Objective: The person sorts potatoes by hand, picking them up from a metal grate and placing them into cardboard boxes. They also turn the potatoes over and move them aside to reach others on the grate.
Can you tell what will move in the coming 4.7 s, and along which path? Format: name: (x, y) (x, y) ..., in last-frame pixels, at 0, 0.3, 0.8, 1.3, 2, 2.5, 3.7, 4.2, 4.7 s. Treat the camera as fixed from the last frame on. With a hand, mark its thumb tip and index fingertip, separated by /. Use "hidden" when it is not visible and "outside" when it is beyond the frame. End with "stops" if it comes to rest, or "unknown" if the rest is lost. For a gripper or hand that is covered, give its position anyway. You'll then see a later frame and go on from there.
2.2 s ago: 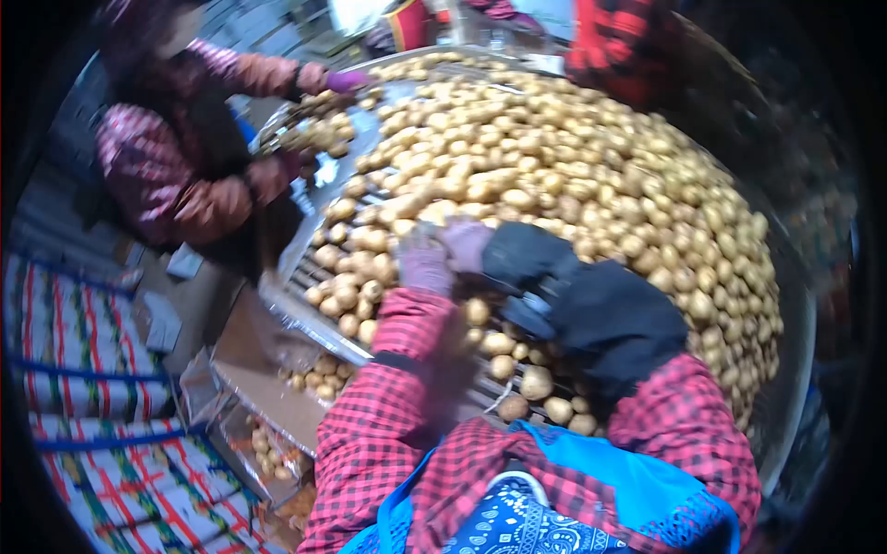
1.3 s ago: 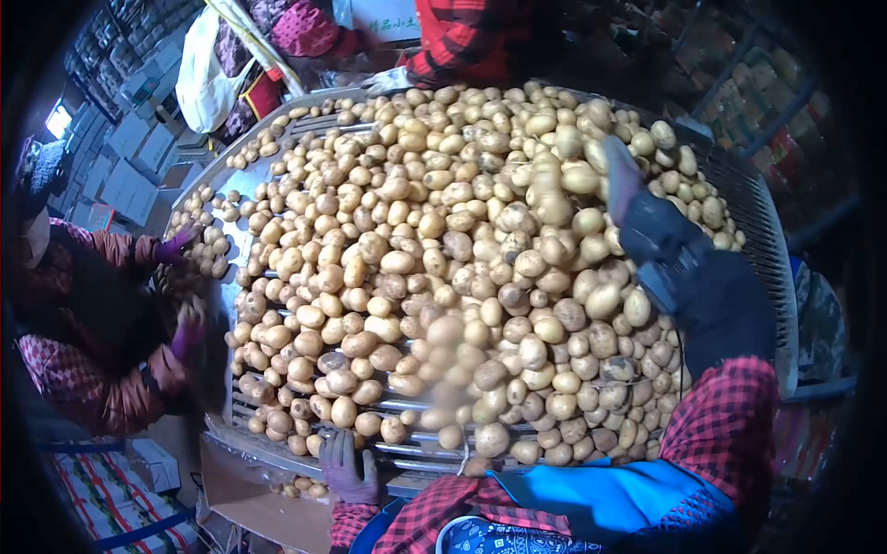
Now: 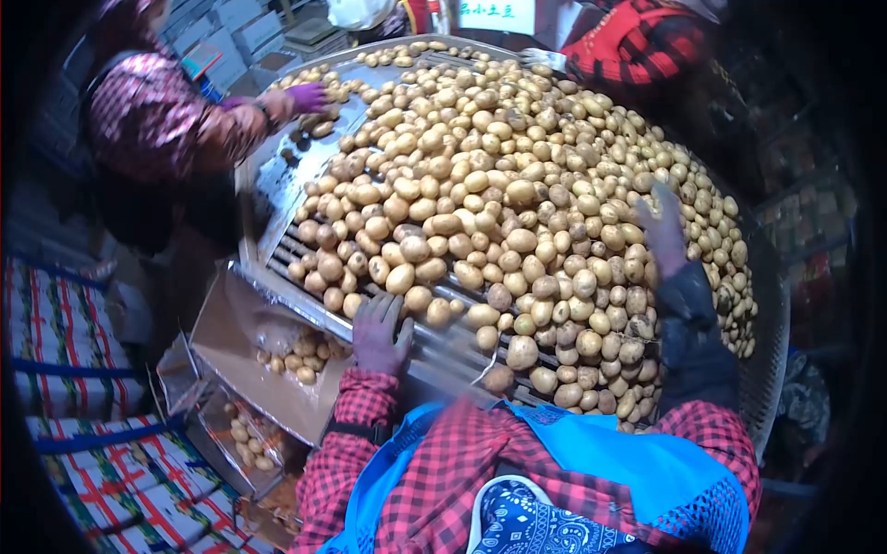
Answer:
large oval yellow potato: (431, 271) (431, 271) (431, 271) (431, 271) (330, 282) hidden hidden hidden hidden
round tan potato: hidden hidden hidden (373, 317) (373, 317) (373, 317) (367, 339) hidden hidden
large round yellow potato: hidden hidden hidden hidden hidden hidden hidden (428, 287) (283, 357)
left hand: (409, 322)/(400, 298) (409, 322)/(397, 300) (413, 315)/(395, 291) (414, 312)/(414, 282) (302, 281)/(315, 256) (264, 352)/(241, 350) (352, 337)/(361, 313) (404, 340)/(355, 297) (296, 345)/(275, 330)
right hand: (639, 199)/(648, 181) (633, 247)/(644, 236) (468, 249)/(488, 208) (408, 391)/(423, 380) (443, 307)/(441, 276) (444, 302)/(442, 274) (423, 266)/(398, 243) (450, 263)/(410, 306) (491, 272)/(499, 242)

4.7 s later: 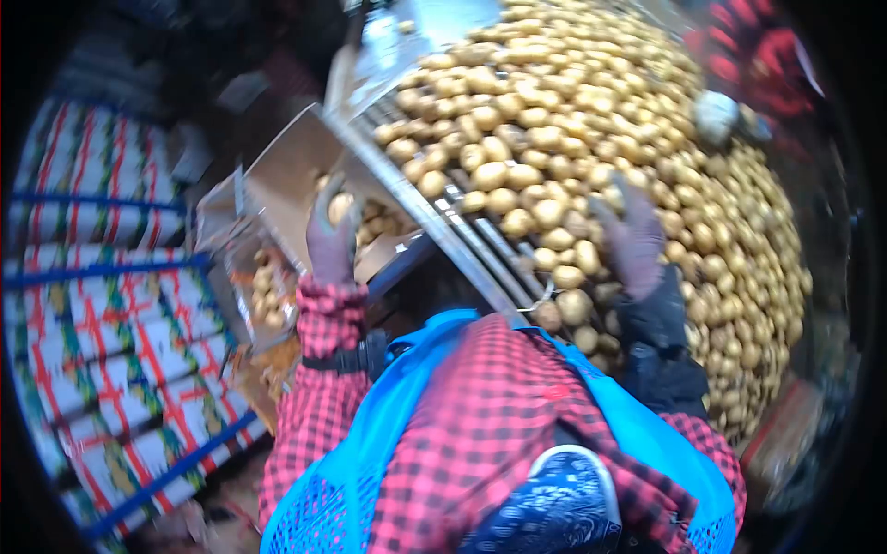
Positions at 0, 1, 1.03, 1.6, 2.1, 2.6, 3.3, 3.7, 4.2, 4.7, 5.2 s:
large round yellow potato: (341, 209) (404, 255) (397, 256) hidden hidden hidden hidden hidden hidden hidden hidden
round brownish potato: hidden hidden hidden hidden hidden hidden (374, 110) (374, 115) (373, 123) (385, 104) (394, 89)
left hand: (361, 199)/(342, 179) (373, 230)/(413, 217) (366, 229)/(407, 216) (315, 197)/(314, 195) (336, 154)/(349, 149) (445, 118)/(437, 92) (367, 98)/(361, 73) (382, 111)/(384, 86) (357, 103)/(366, 87) (409, 95)/(386, 76) (376, 87)/(392, 78)
right hand: (594, 204)/(611, 179) (494, 214)/(494, 198) (495, 219)/(498, 195) (508, 227)/(509, 194) stops

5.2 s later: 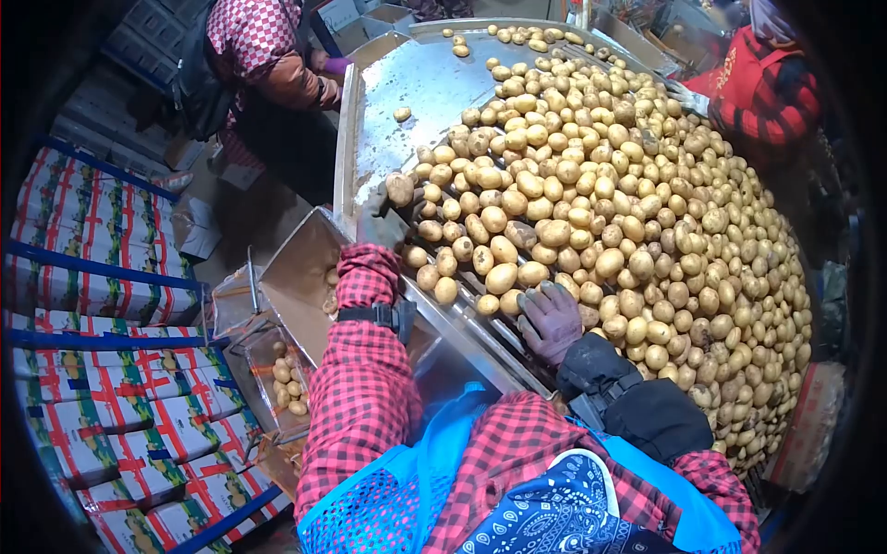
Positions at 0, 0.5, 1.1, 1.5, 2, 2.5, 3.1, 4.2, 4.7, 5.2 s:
round brownish potato: (399, 188) (374, 221) stops
large pale potato: hidden hidden hidden hidden hidden (486, 145) (448, 249) hidden hidden hidden
left hand: (382, 193)/(397, 180) (509, 214)/(488, 171) (534, 207)/(523, 162) (464, 224)/(459, 200) (507, 143)/(497, 129) (498, 132)/(492, 129) (408, 237)/(452, 215) (476, 311)/(473, 266) (530, 285)/(520, 231) (474, 314)/(461, 267)
right hand: (524, 325)/(523, 300) (523, 324)/(522, 299) (518, 320)/(517, 294) (518, 320)/(518, 294) (520, 322)/(518, 295) (522, 324)/(519, 300) (520, 320)/(518, 296) (521, 320)/(520, 296) (542, 263)/(556, 216) (543, 404)/(544, 370)

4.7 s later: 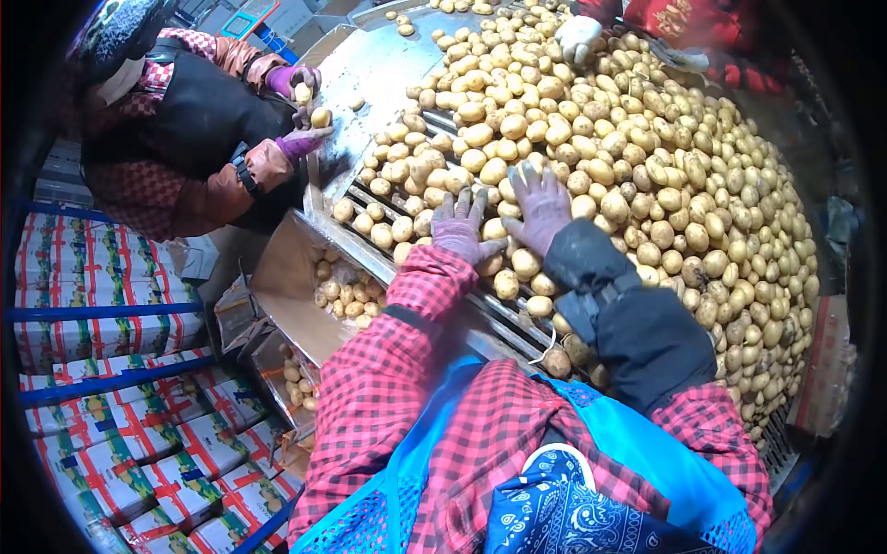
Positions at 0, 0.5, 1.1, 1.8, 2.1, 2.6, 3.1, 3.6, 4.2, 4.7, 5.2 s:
large tan potato: hidden (503, 225) (485, 216) (343, 299) (368, 330) (301, 463) hidden hidden hidden hidden hidden
oval yellow potato: hidden hidden hidden hidden hidden hidden hidden hidden hidden (539, 189) (512, 185)
left hand: (501, 246)/(481, 193) (449, 283)/(428, 239) (482, 201)/(490, 187) (330, 293)/(344, 276) (346, 337)/(359, 311) (298, 464)/(287, 455) (385, 342)/(355, 327) (456, 269)/(436, 239) (427, 244)/(411, 223) (438, 162)/(421, 146) (419, 187)/(410, 162)
right hand: (507, 222)/(512, 173) (525, 366)/(522, 330) (550, 313)/(547, 287) (537, 252)/(539, 232) (535, 252)/(530, 220) (551, 245)/(553, 217) (505, 284)/(507, 243) (472, 141)/(487, 106) (514, 272)/(515, 224) (534, 308)/(538, 264) (485, 181)/(488, 156)

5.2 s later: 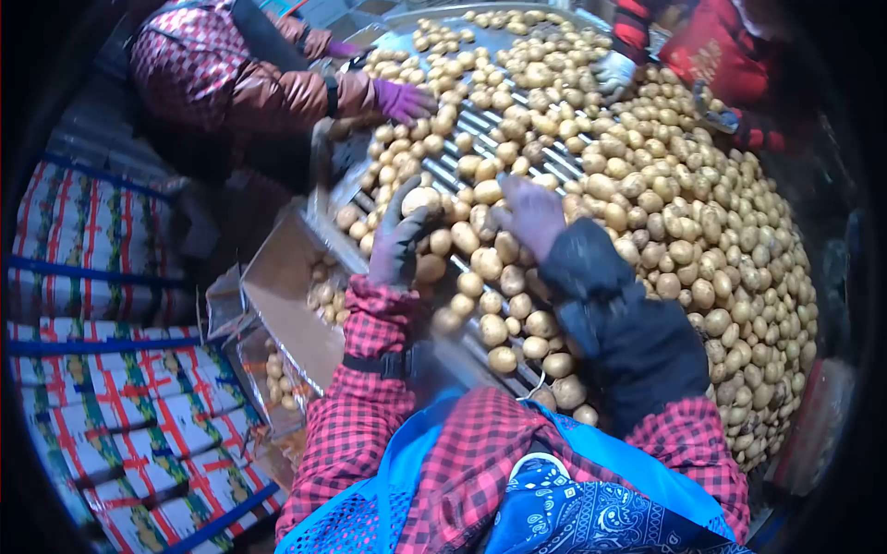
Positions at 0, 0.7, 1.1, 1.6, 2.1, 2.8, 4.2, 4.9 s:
oval yellow potato: (524, 217) (485, 208) (438, 330) hidden hidden hidden hidden hidden
large oval yellow potato: hidden hidden hidden hidden (541, 199) (505, 303) hidden hidden
oval golden potato: hidden (426, 270) (426, 270) (426, 270) (426, 270) (404, 303) hidden hidden
left hand: (427, 208)/(422, 180) (326, 333)/(310, 306) (441, 356)/(417, 307) (354, 337)/(326, 314) (426, 333)/(410, 304) (371, 286)/(423, 278) (438, 349)/(421, 317) (495, 285)/(480, 237)
right hand: (496, 209)/(504, 183) (488, 208)/(463, 223) (441, 330)/(422, 358) (548, 246)/(548, 212) (525, 213)/(532, 179) (526, 295)/(491, 295) (594, 265)/(627, 222) (491, 278)/(486, 226)

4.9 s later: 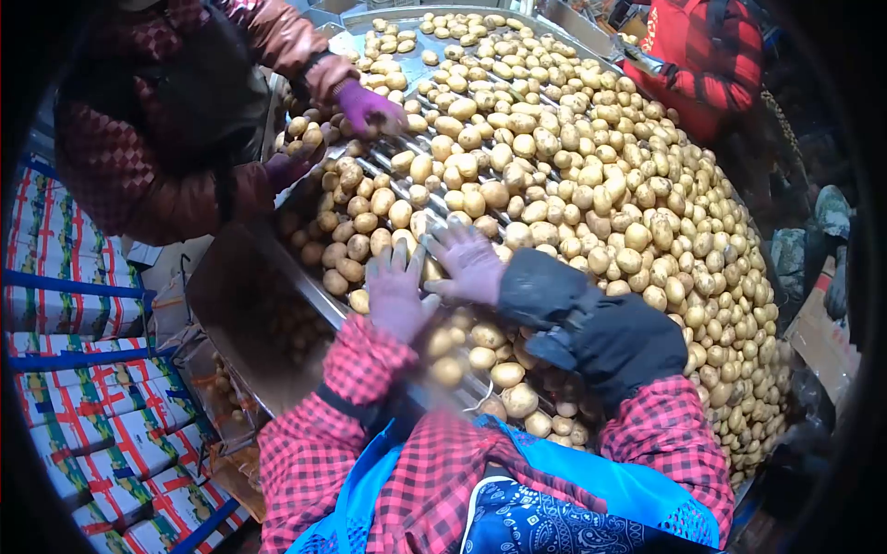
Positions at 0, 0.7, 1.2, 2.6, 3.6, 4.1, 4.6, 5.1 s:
left hand: (436, 296)/(421, 247) (414, 313)/(402, 270) (408, 304)/(394, 268) (338, 403)/(351, 375) (207, 394)/(214, 381) (473, 344)/(474, 304) (438, 345)/(438, 312) (408, 259)/(403, 236)
right hand: (433, 289)/(427, 236) (450, 223)/(448, 194) (467, 119)/(469, 101) (415, 189)/(411, 167) (457, 393)/(451, 357) (523, 282)/(551, 232) (455, 228)/(449, 188) (489, 214)/(470, 208)

